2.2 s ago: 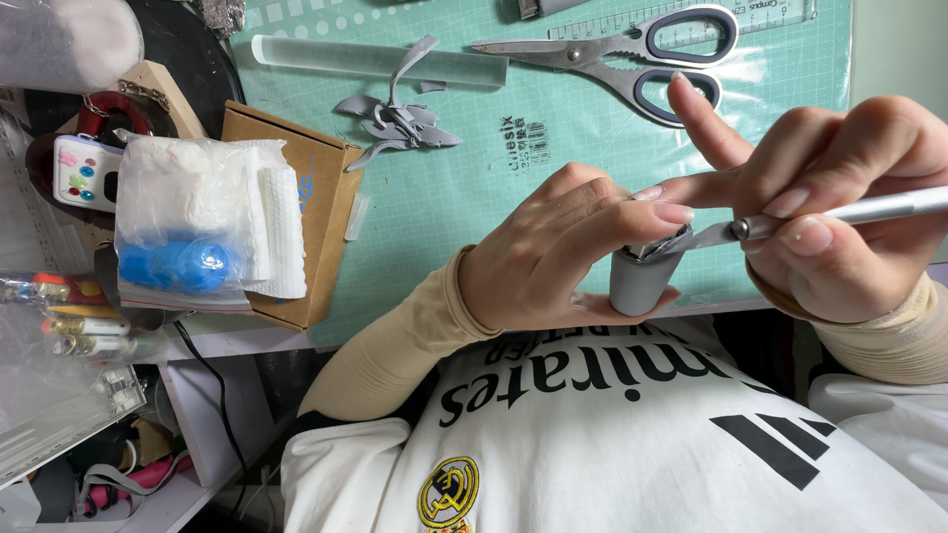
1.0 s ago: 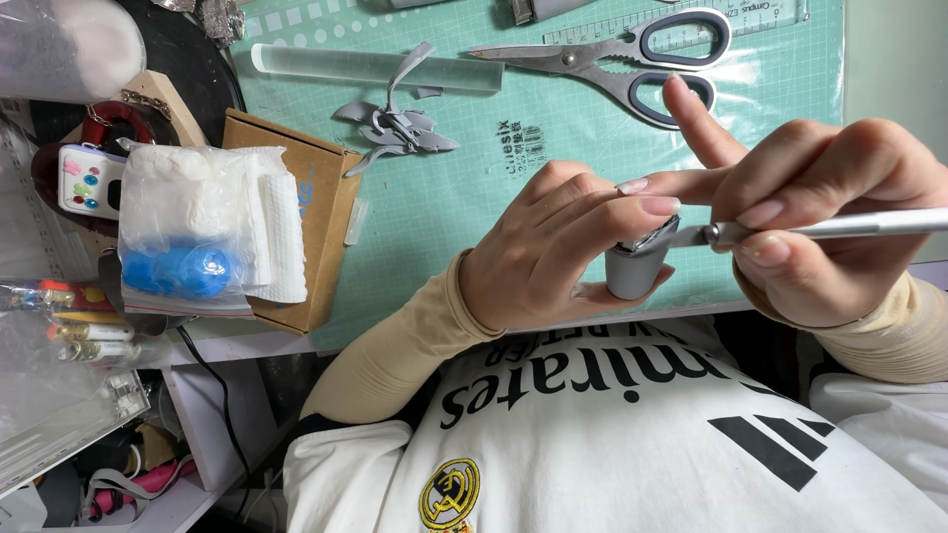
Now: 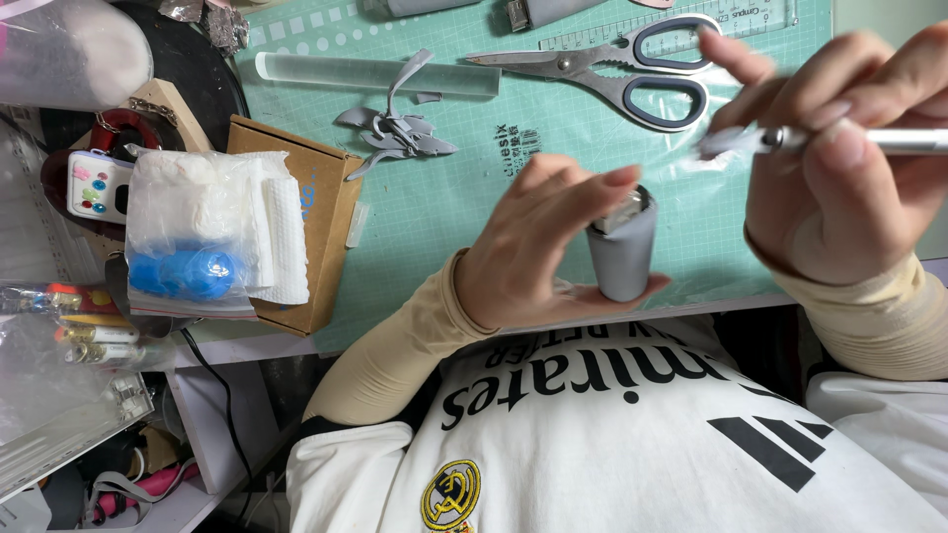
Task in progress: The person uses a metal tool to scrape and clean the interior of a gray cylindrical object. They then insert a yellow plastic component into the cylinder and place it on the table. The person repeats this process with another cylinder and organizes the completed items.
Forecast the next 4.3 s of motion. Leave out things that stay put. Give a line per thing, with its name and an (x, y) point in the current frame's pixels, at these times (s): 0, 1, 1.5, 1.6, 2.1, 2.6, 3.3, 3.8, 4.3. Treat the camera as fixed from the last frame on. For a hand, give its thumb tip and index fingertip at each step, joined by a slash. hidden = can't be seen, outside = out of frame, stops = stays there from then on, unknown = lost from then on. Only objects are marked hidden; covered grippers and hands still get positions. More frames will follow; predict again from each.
gray clay-covered lighter: (622, 246) (210, 210) (557, 208) (563, 205) (558, 212) (546, 188) (550, 177) (549, 186) (578, 201)
silver craft knife: (874, 141) (523, 41) (685, 186) (678, 196) (667, 208) (674, 209) (695, 203) (759, 165) (780, 152)
left hand: (662, 298)/(646, 165) (406, 161)/outside (601, 274)/(522, 113) (598, 269)/(524, 109) (604, 231)/(550, 129) (599, 217)/(532, 103) (604, 240)/(522, 82) (613, 218)/(524, 92) (620, 208)/(577, 133)
right hand: (826, 133)/(832, 119) (433, 68)/(442, 71) (588, 212)/(533, 110) (588, 234)/(542, 104) (580, 265)/(543, 101) (575, 258)/(544, 99) (577, 235)/(549, 114) (712, 174)/(676, 33) (792, 177)/(748, 142)

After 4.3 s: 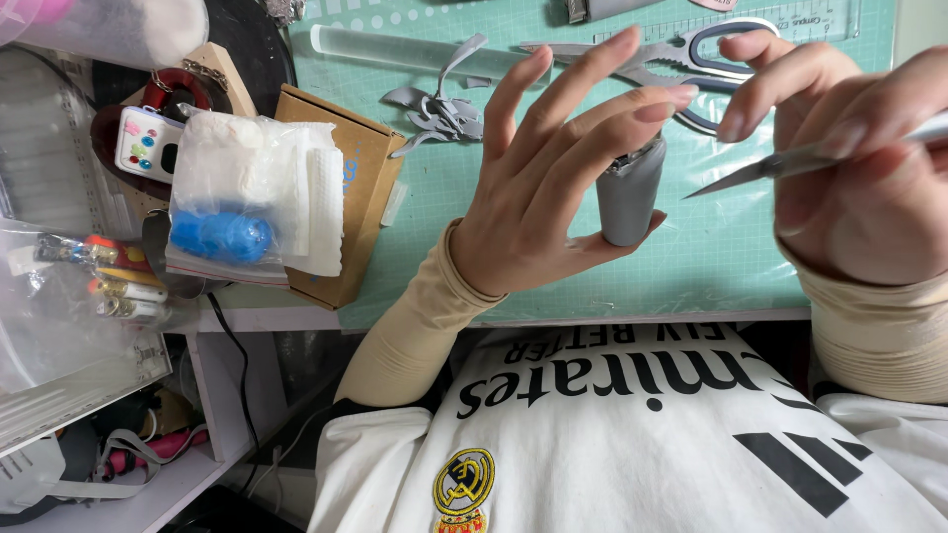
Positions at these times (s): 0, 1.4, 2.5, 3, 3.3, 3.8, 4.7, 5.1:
gray clay-covered lighter: (630, 190) (641, 208) (641, 213) (645, 224) (646, 230) (642, 233) (640, 233) (638, 243)
silver craft knife: (844, 152) (811, 202) (810, 206) (813, 208) (816, 208) (814, 183) (821, 170) (827, 164)
left hand: (668, 201)/(642, 117) (668, 204)/(654, 142) (664, 211)/(649, 149) (669, 221)/(651, 160) (656, 222)/(648, 173) (652, 205)/(663, 179) (678, 232)/(656, 162) (676, 253)/(654, 182)
right hand: (857, 179)/(809, 142) (787, 196)/(761, 186) (768, 198)/(758, 190) (760, 206)/(750, 196) (764, 212)/(753, 198) (760, 197)/(748, 184) (804, 169)/(791, 177) (791, 170)/(774, 178)

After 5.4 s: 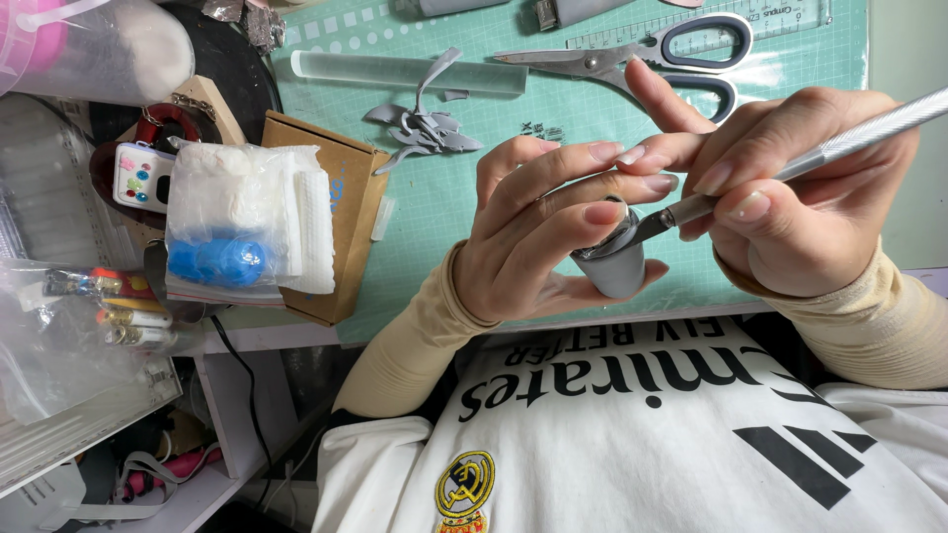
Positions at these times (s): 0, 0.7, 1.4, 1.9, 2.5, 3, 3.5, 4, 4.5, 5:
gray clay-covered lighter: (612, 256) (613, 298) (610, 279) (619, 263) (623, 239) (621, 230) (623, 225) (588, 179) (605, 174) (611, 181)
silver craft knife: (788, 169) (816, 202) (831, 200) (824, 187) (842, 143) (818, 157) (815, 163) (845, 113) (840, 143) (746, 183)
left hand: (651, 270)/(617, 200) (650, 322)/(620, 244) (663, 303)/(620, 218) (667, 280)/(624, 202) (670, 258)/(629, 166) (670, 250)/(629, 151) (661, 240)/(630, 144) (628, 219)/(535, 103) (647, 229)/(585, 84) (664, 244)/(579, 111)
right hand: (759, 183)/(740, 188) (798, 224)/(769, 215) (819, 203)/(790, 196) (812, 189)/(796, 170) (834, 138)/(797, 142) (797, 152)/(785, 150) (786, 151)/(778, 155) (822, 136)/(796, 136) (812, 126)/(784, 90) (623, 214)/(689, 157)

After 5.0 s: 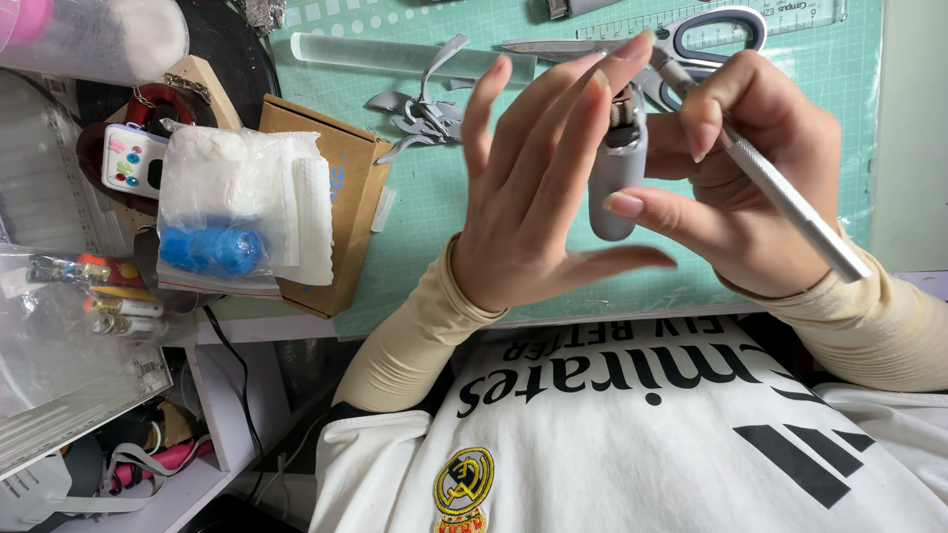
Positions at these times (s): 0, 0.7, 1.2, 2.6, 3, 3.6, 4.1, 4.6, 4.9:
gray clay-covered lighter: (618, 167) (616, 180) (616, 190) (620, 238) (621, 261) (620, 274) stops
silver craft knife: (755, 170) (862, 141) (813, 203) (810, 235) (820, 243) (819, 252) (816, 250) (826, 244) (821, 242)
left hand: (669, 234)/(589, 92) (601, 178)/(583, 128) (604, 181)/(596, 142) (650, 252)/(589, 189) (654, 273)/(594, 216) (642, 287)/(599, 230) (645, 285)/(600, 231) (651, 288)/(598, 225) (655, 290)/(597, 226)
right hand: (629, 201)/(697, 144) (788, 175)/(818, 154) (777, 171)/(791, 169) (775, 215)/(793, 212) (778, 232)/(795, 224) (792, 262)/(791, 243) (785, 253)/(784, 244) (795, 236)/(800, 234) (785, 236)/(792, 235)

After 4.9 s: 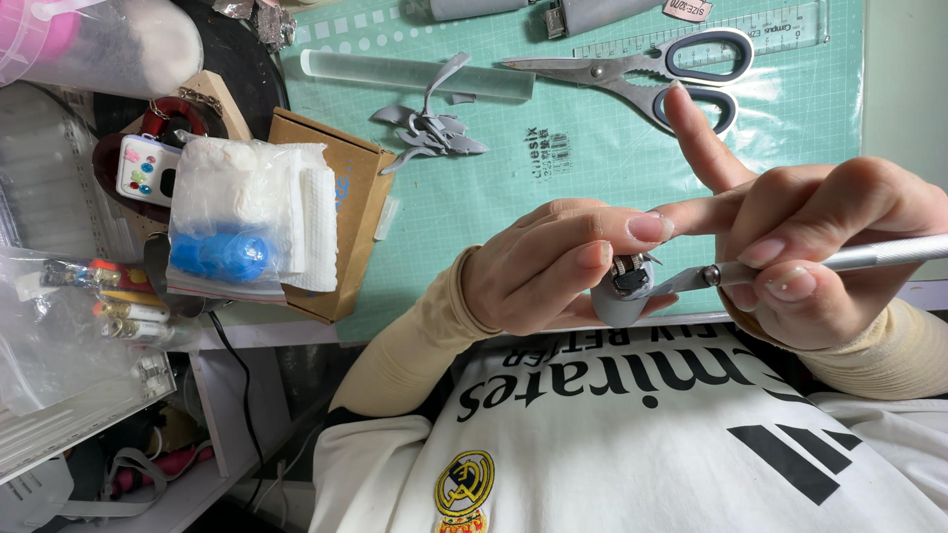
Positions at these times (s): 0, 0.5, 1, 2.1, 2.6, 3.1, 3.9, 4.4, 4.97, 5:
gray clay-covered lighter: (622, 290) (623, 300) (626, 307) (625, 311) (626, 309) (622, 306) (634, 234) (623, 216) (597, 187) (584, 176)
silver craft knife: (818, 262) (817, 262) (832, 249) (827, 256) (824, 267) (821, 259) (798, 201) (825, 187) (860, 212) (863, 213)
small gray clay sliver: hidden hidden hidden hidden hidden hidden (678, 197) (671, 160) (669, 225) (669, 228)
left hand: (654, 304)/(598, 248) (656, 312)/(600, 262) (655, 324)/(602, 270) (651, 323)/(599, 274) (644, 322)/(601, 277) (650, 317)/(598, 272) (656, 267)/(584, 212) (663, 243)/(573, 173) (639, 214)/(528, 158) (631, 202)/(515, 149)
right hand: (782, 257)/(789, 254) (790, 263)/(786, 256) (798, 245)/(794, 246) (792, 250)/(788, 255) (800, 275)/(778, 269) (788, 253)/(781, 256) (709, 176)/(715, 91) (682, 163)/(748, 88) (690, 217)/(775, 157) (683, 224)/(768, 166)

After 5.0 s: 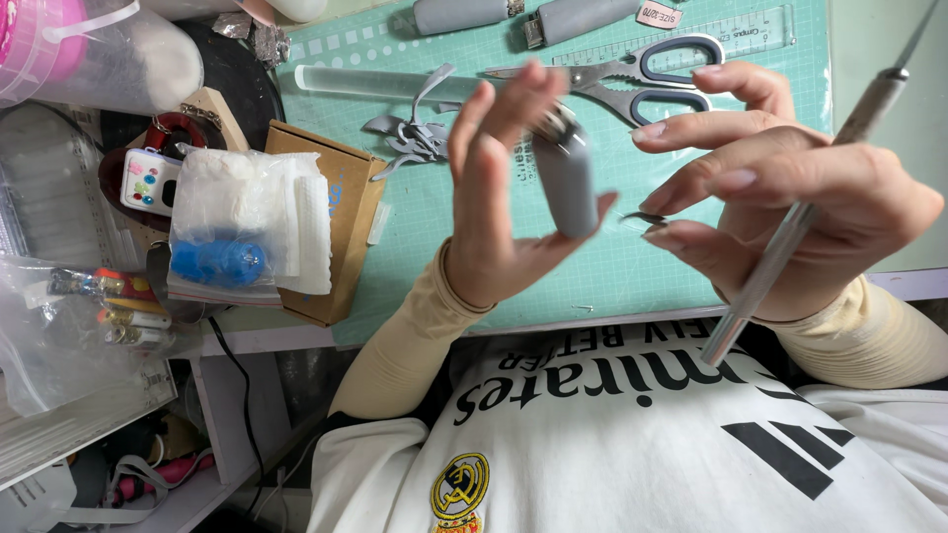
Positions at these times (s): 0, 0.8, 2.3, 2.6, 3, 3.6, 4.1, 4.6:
gray clay-covered lighter: (564, 173) (590, 196) (592, 218) (588, 210) (591, 210) (593, 174) (596, 174) (551, 179)
silver craft knife: (815, 195) (784, 177) (799, 211) (805, 207) (799, 228) (743, 222) (716, 235) (793, 144)
left hand: (613, 200)/(494, 144) (607, 202)/(551, 193) (630, 226)/(549, 208) (626, 220)/(544, 205) (623, 223)/(546, 205) (594, 199)/(596, 181) (597, 194)/(602, 184) (631, 232)/(463, 134)
right hand: (657, 215)/(727, 155) (703, 170)/(722, 141) (766, 211)/(704, 196) (777, 198)/(718, 185) (761, 216)/(708, 200) (644, 178)/(666, 162) (647, 183)/(654, 170) (676, 107)/(698, 88)

